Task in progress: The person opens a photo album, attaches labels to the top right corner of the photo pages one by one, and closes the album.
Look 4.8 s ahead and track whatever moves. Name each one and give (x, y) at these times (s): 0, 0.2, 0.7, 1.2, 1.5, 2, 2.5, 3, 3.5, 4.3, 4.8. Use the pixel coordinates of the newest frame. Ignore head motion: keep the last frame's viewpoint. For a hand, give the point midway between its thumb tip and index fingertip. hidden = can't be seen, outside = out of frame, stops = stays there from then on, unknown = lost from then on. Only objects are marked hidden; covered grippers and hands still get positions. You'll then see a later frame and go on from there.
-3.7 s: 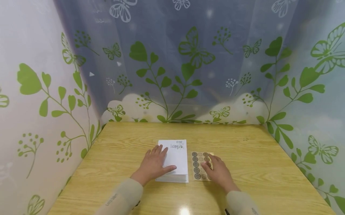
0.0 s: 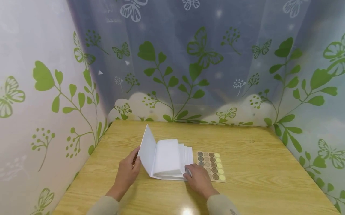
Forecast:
white photo album: (168, 158) (166, 158) (160, 160) stops
left hand: (141, 150) (135, 151) (125, 161) (141, 159) (161, 159) (177, 163) (177, 161) (177, 163) (174, 158) (172, 157) (160, 152)

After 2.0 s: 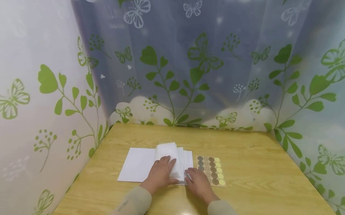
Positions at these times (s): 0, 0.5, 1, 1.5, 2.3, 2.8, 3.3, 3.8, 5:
left hand: (177, 167) (177, 165) (177, 167) (174, 161) (172, 161) (160, 155) (154, 154) (146, 154) (130, 158)

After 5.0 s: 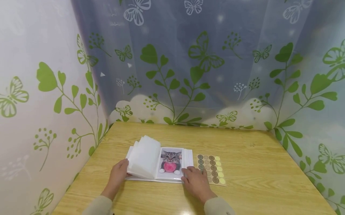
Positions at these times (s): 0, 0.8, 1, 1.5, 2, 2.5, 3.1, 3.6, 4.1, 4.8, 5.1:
white photo album: (159, 163) (164, 164) (166, 165) (175, 167) (181, 169) (182, 170) stops
left hand: (130, 157) (135, 164) (137, 165) (145, 167) (151, 169) (152, 175) (171, 163) (183, 173) (186, 174) (198, 167) (209, 166)
right hand: (182, 170) (188, 170) (190, 171) (198, 173) (206, 175) (207, 177) (208, 176) (208, 178) (213, 174) (234, 168) (241, 168)

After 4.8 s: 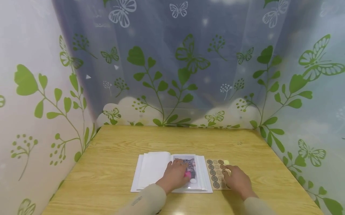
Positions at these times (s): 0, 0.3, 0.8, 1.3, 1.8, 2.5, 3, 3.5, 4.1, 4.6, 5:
sheet of round stickers: (221, 174) (221, 174) (221, 174) (222, 174) (222, 174) (223, 172) (220, 163) (213, 158) (210, 159) (209, 160) (201, 164)
left hand: (188, 167) (198, 166) (210, 169) (216, 171) (214, 173) (217, 173) (216, 161) (206, 148) (196, 139) (195, 146) (188, 151)
right hand: (222, 166) (229, 166) (231, 167) (231, 168) (231, 171) (228, 172) (222, 160) (219, 155) (215, 153) stops

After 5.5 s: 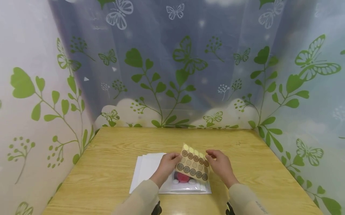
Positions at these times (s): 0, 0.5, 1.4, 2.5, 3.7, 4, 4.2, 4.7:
sheet of round stickers: (193, 163) (191, 165) (197, 162) (189, 158) stops
left hand: (182, 155) (184, 157) (181, 160) (181, 162) (184, 164) stops
right hand: (204, 151) (193, 158) (211, 155) (187, 161) (185, 162) stops

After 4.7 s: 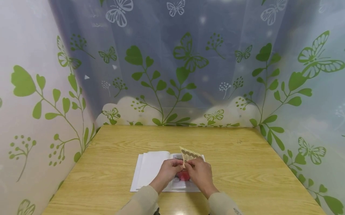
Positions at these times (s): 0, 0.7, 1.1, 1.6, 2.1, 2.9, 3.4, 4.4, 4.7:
sheet of round stickers: (190, 155) (189, 155) (184, 151) (175, 140) stops
round brown sticker: (184, 164) (190, 159) (197, 158) (200, 163) (200, 163) (198, 159) (194, 156) (191, 157) (189, 160)
left hand: (184, 162) (180, 160) (174, 150) (167, 139) (164, 140) (179, 175) (178, 179) stops
right hand: (185, 161) (191, 156) (199, 155) (201, 160) (201, 160) (199, 156) (194, 154) (191, 155) (189, 158)

